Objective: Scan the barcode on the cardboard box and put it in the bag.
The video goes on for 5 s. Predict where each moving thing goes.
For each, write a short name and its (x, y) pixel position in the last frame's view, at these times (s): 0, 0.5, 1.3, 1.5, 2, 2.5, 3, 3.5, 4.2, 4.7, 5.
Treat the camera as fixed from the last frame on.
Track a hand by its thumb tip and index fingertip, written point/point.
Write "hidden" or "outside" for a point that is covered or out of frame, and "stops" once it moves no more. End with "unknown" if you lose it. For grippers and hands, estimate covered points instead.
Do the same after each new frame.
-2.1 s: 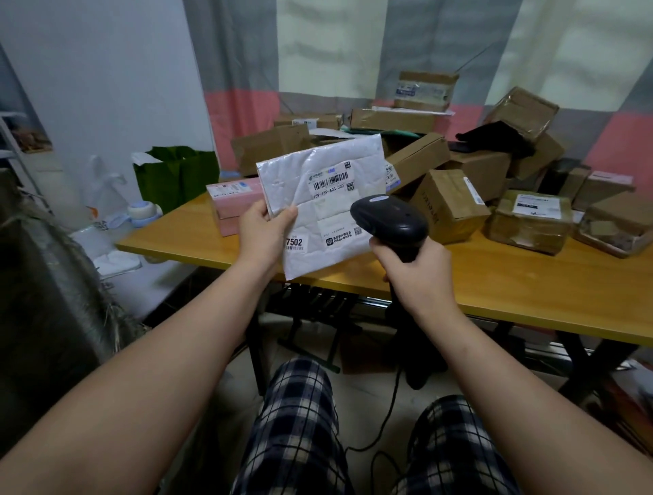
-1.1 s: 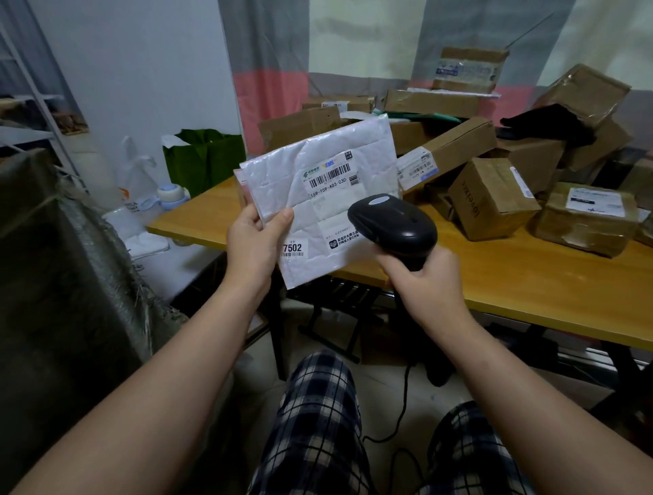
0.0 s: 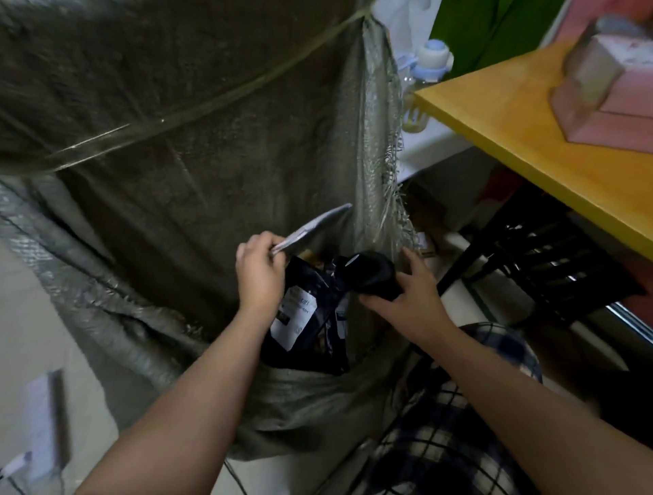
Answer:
black barcode scanner: (371, 276) (418, 269) hidden hidden outside hidden outside outside outside outside outside
large white padded mailer: (309, 229) (300, 271) hidden hidden hidden hidden hidden hidden hidden hidden hidden
left hand: (274, 253)/(285, 247) (340, 256)/(335, 241) outside outside outside outside outside outside outside outside outside
right hand: (353, 294)/(369, 269) (402, 282)/(412, 271) outside unknown

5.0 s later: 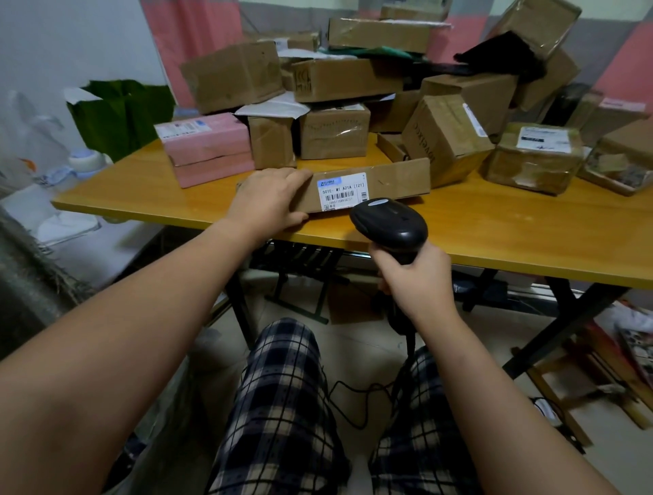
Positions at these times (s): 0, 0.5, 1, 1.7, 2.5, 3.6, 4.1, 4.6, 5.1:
black barcode scanner: (393, 232) (391, 231) (332, 214) (77, 349) (147, 313) (249, 122) (247, 146) (332, 152) (346, 201)
long narrow cardboard box: (342, 189) (340, 188) (284, 153) outside (69, 462) hidden hidden hidden hidden
pink box: (206, 149) (206, 149) (206, 149) (206, 149) (206, 149) (189, 155) (196, 172) (274, 158) (273, 158)
left hand: (306, 213)/(308, 165) (308, 211)/(310, 162) (239, 222)/(220, 170) outside (80, 370)/(68, 359) (173, 137)/(170, 140) (199, 154)/(169, 166) (250, 181)/(226, 162) (273, 194)/(232, 158)
right hand: (372, 244)/(379, 247) (370, 245)/(377, 252) (306, 237)/(313, 231) (68, 383)/(74, 366) (138, 333)/(149, 322) (222, 123)/(235, 123) (222, 148)/(229, 146) (305, 161)/(310, 146) (323, 218)/(328, 224)

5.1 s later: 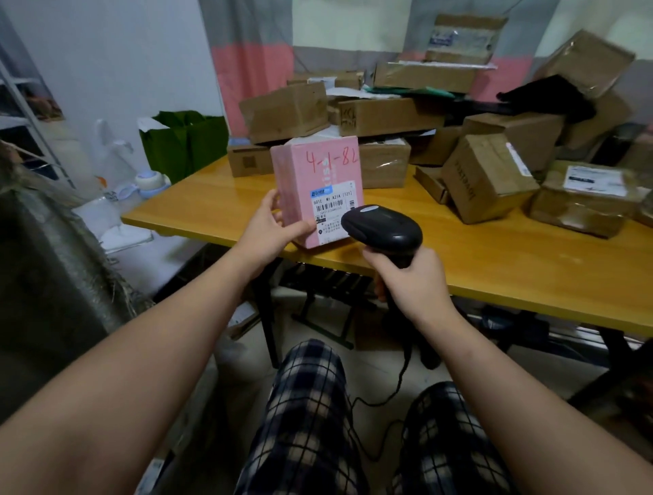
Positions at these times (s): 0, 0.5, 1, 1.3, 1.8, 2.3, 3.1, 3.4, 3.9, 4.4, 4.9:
black barcode scanner: (387, 235) (390, 234) (342, 245) (197, 307) (136, 380) (185, 307) (193, 346) (226, 285) (377, 165) (329, 58) (329, 55)
pink box: (319, 191) (322, 190) (271, 204) (63, 336) (6, 445) outside (125, 420) (117, 459) hidden hidden hidden
medium cardboard box with white label: (285, 112) (285, 112) (285, 112) (285, 112) (285, 112) (285, 112) (285, 112) (285, 112) (285, 112) (290, 131) (276, 105)
left hand: (316, 223)/(280, 187) (318, 219)/(282, 182) (281, 248)/(233, 205) (111, 372)/(38, 359) (54, 464)/outside (41, 407)/outside (145, 407)/(124, 393) (148, 322)/(142, 303) (313, 190)/(305, 168) (262, 73)/(237, 77) (240, 60)/(227, 68)
right hand: (364, 250)/(368, 256) (368, 248)/(373, 262) (321, 266)/(328, 277) (177, 334)/(177, 325) (119, 401)/(148, 383) (165, 342)/(171, 324) (199, 371)/(201, 363) (215, 305)/(223, 294) (357, 178)/(366, 181) (312, 56)/(317, 71) (312, 56)/(312, 70)

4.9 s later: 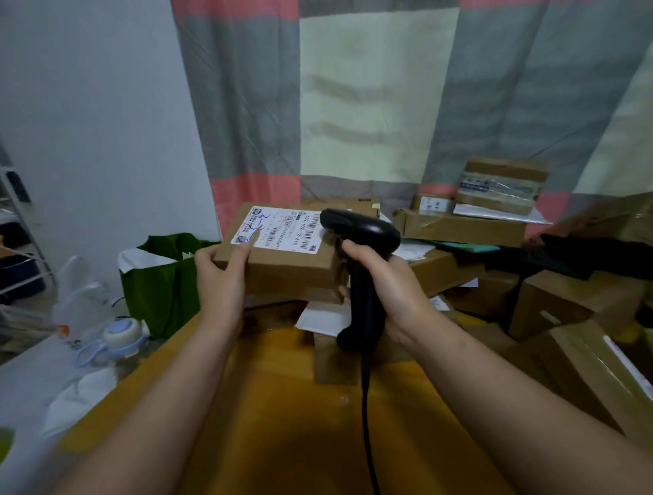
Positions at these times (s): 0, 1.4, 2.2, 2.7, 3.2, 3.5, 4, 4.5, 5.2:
black barcode scanner: (362, 241) outside outside outside outside outside outside outside outside
medium cardboard box with white label: (283, 248) (450, 399) (453, 408) (454, 409) (465, 490) outside outside outside outside
left hand: (244, 238)/(227, 240) (445, 377)/(435, 353) (443, 373)/(429, 352) (428, 360)/(418, 345) (433, 466)/(389, 407) outside outside outside outside
right hand: (342, 246)/(339, 252) outside outside outside outside outside outside outside outside

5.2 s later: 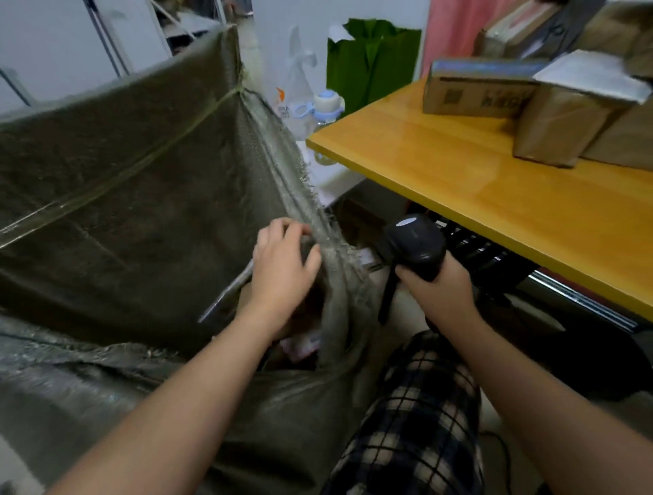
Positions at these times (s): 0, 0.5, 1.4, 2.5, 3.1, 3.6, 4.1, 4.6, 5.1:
black barcode scanner: (417, 247) outside outside outside outside (375, 250) (286, 296) (309, 285) outside
small white mailer: (594, 76) (594, 76) outside (586, 136) (607, 118) (272, 195) (178, 303) (195, 293) (246, 280)
left hand: (316, 245)/(306, 231) (577, 175)/(556, 148) (590, 3)/(589, 6) (509, 178)/(503, 179) (507, 172)/(509, 172) (238, 265)/(229, 252) (149, 342)/(154, 335) (250, 293)/(242, 282) (494, 193)/(483, 176)
right hand: (395, 265)/(411, 250) outside outside outside outside (354, 279)/(366, 271) (275, 318)/(286, 300) (291, 306)/(305, 298) (620, 193)/(626, 194)

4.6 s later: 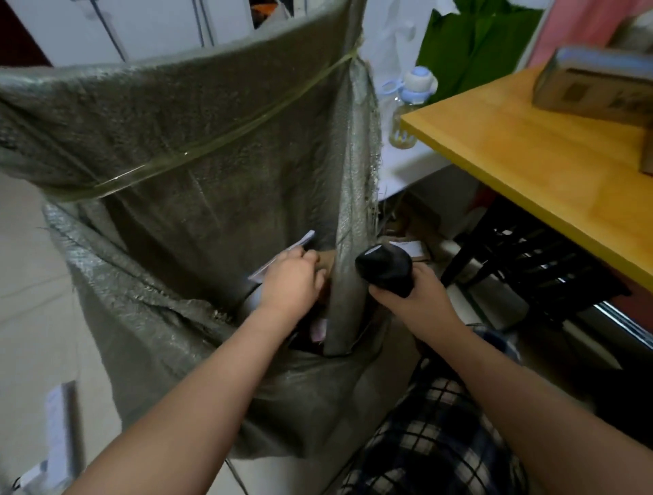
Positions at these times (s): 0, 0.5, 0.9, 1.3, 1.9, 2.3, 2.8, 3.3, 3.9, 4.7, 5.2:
black barcode scanner: (387, 269) outside outside outside outside outside outside outside outside (648, 233) (395, 273)
small taped cardboard box with scribbled label: outside outside outside outside outside outside outside outside outside (463, 200) (276, 259)
left hand: (324, 266)/(314, 254) (629, 210)/(615, 188) outside outside outside outside outside outside outside (481, 255)/(421, 183) (292, 286)/(241, 260)
right hand: (367, 286)/(380, 282) outside outside outside outside outside outside outside outside (589, 252)/(591, 283) (367, 292)/(378, 280)

